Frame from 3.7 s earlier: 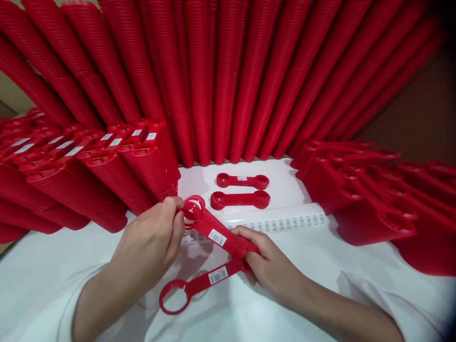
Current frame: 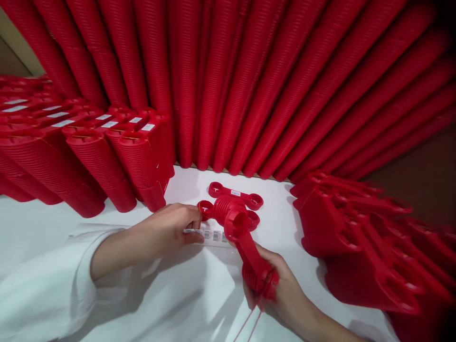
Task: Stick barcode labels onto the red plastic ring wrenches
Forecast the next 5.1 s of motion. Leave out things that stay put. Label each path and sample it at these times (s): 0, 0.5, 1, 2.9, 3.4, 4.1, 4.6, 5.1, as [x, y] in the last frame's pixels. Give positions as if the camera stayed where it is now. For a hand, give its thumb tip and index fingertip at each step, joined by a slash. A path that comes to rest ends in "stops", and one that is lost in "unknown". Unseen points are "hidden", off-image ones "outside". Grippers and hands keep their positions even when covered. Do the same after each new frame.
bunch of red plastic ring wrenches: [249, 252] [253, 248] [260, 244] [294, 228] [297, 227] [302, 222] [299, 222] [283, 234]
white strip of barcode labels: [208, 237] [207, 234] [207, 232] [215, 227] [213, 228] [208, 226] [204, 225] [190, 241]
right hand: [242, 265]/[227, 243] [245, 265]/[240, 260] [253, 263]/[241, 244] [281, 248]/[281, 235] [288, 245]/[289, 236] [291, 246]/[295, 234] [291, 245]/[289, 227] [275, 258]/[269, 242]

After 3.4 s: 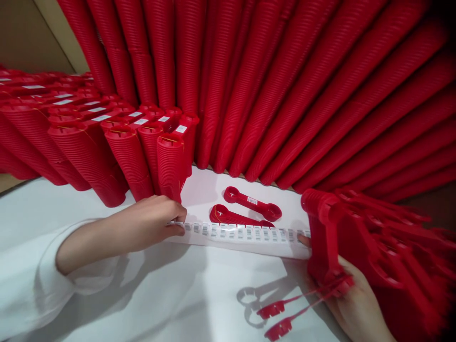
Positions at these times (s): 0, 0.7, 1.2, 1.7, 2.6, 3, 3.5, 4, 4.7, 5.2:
bunch of red plastic ring wrenches: [324, 247] [330, 243] [327, 242] [306, 252] [269, 281] [271, 287] [283, 282] [289, 269] [287, 263] [288, 267]
white strip of barcode labels: [234, 236] [228, 233] [224, 231] [208, 246] [211, 261] [219, 307] [215, 279] [159, 234] [162, 220] [171, 224]
left hand: [180, 229]/[172, 234] [170, 225]/[159, 230] [159, 223]/[162, 224] [193, 248]/[209, 234] [218, 265]/[222, 253] [240, 299]/[248, 264] [208, 292]/[222, 281] [208, 246]/[218, 229] [227, 236]/[241, 236] [273, 252]/[263, 262]
right hand: [312, 266]/[314, 257] [316, 267]/[320, 255] [315, 266]/[313, 246] [296, 277]/[288, 259] [277, 304]/[255, 274] [278, 307]/[253, 271] [290, 313]/[272, 292] [299, 303]/[278, 280] [304, 295]/[283, 269] [307, 297]/[279, 263]

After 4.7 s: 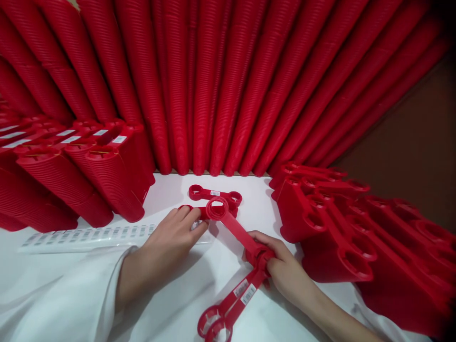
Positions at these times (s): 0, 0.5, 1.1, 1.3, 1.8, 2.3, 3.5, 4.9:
bunch of red plastic ring wrenches: [242, 241] [243, 244] [251, 249] [252, 250] [251, 250] [249, 252] [244, 257] [249, 261]
white strip of barcode labels: [114, 237] [121, 238] [121, 238] [121, 238] [121, 238] [121, 238] [117, 236] [131, 236]
small barcode label: hidden [222, 242] [243, 237] [244, 237] [243, 235] [235, 234] [225, 273] [225, 282]
left hand: [190, 234]/[205, 230] [221, 235]/[217, 247] [242, 232]/[236, 242] [242, 231]/[236, 241] [241, 229]/[235, 241] [239, 232]/[224, 230] [191, 226]/[194, 221] [239, 237]/[234, 249]
right hand: [256, 263]/[240, 248] [257, 264]/[236, 244] [263, 274]/[237, 246] [268, 278]/[241, 249] [266, 277]/[240, 249] [264, 283]/[236, 251] [256, 275]/[233, 251] [257, 273]/[232, 249]

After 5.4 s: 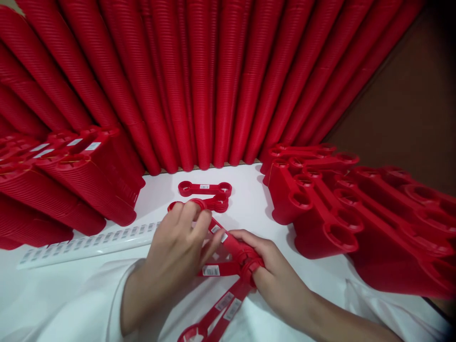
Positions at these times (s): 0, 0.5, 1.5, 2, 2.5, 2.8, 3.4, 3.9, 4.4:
white strip of barcode labels: [110, 240] [110, 240] [103, 243] [100, 249] [97, 250] [109, 244] stops
small barcode label: [211, 271] [215, 265] [215, 268] [214, 269] [215, 269] [212, 275] [212, 276] stops
small barcode label: [218, 232] [220, 232] [214, 257] [214, 256] [214, 256] [212, 262] [212, 263] [211, 269] [211, 268]
small barcode label: hidden hidden hidden hidden hidden [209, 240] [220, 233] stops
left hand: [216, 226]/[206, 221] [187, 212]/[195, 209] [179, 220]/[178, 223] [180, 237]/[182, 240] [178, 238]/[175, 246] [205, 231]/[199, 245] [218, 228]/[212, 241] [217, 234]/[207, 240] [187, 213]/[189, 208]
right hand: [245, 267]/[216, 245] [248, 257]/[220, 229] [247, 261]/[218, 232] [246, 260]/[216, 231] [249, 263]/[217, 234] [246, 264]/[214, 236] stops

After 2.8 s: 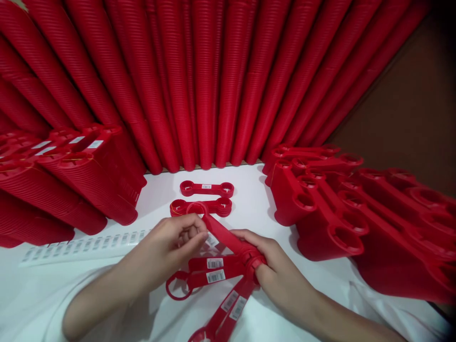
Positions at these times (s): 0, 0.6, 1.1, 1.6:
small barcode label: [212, 240] [224, 234] stops
left hand: [208, 232]/[202, 246] [221, 229]/[214, 242] [220, 235]/[209, 240] [190, 213]/[191, 208]

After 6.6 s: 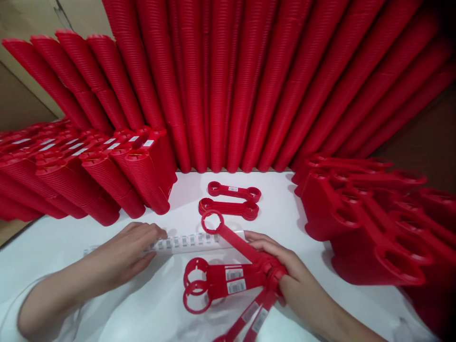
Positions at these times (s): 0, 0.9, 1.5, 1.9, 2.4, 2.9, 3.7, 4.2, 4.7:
bunch of red plastic ring wrenches: [252, 266] [235, 261] [240, 271] [243, 273] [244, 274] [242, 276] [241, 275] [238, 271] [234, 271]
white strip of barcode labels: [165, 245] [138, 240] [150, 236] [150, 236] [150, 236] [150, 236] [150, 236] [150, 236] [141, 235]
small barcode label: [236, 286] [219, 279] [216, 288] [219, 290] [221, 291] [218, 296] [219, 297] [217, 289] [215, 288]
small barcode label: [234, 274] [217, 267] [216, 274] [219, 276] [221, 277] [219, 282] [218, 284] [217, 277] [215, 277]
left hand: [150, 249]/[163, 240] [196, 245]/[197, 250] [226, 250]/[225, 256] [223, 254]/[223, 251] [222, 253]/[222, 250] [221, 256]/[216, 256] [202, 226]/[200, 214] [191, 247]/[187, 259] [193, 241]/[192, 246]
right hand: [270, 275]/[243, 251] [247, 277]/[221, 252] [254, 282]/[222, 258] [262, 286]/[225, 260] [263, 286]/[226, 259] [261, 295]/[222, 262] [260, 295]/[223, 257] [255, 288]/[224, 256] [250, 284]/[223, 265]

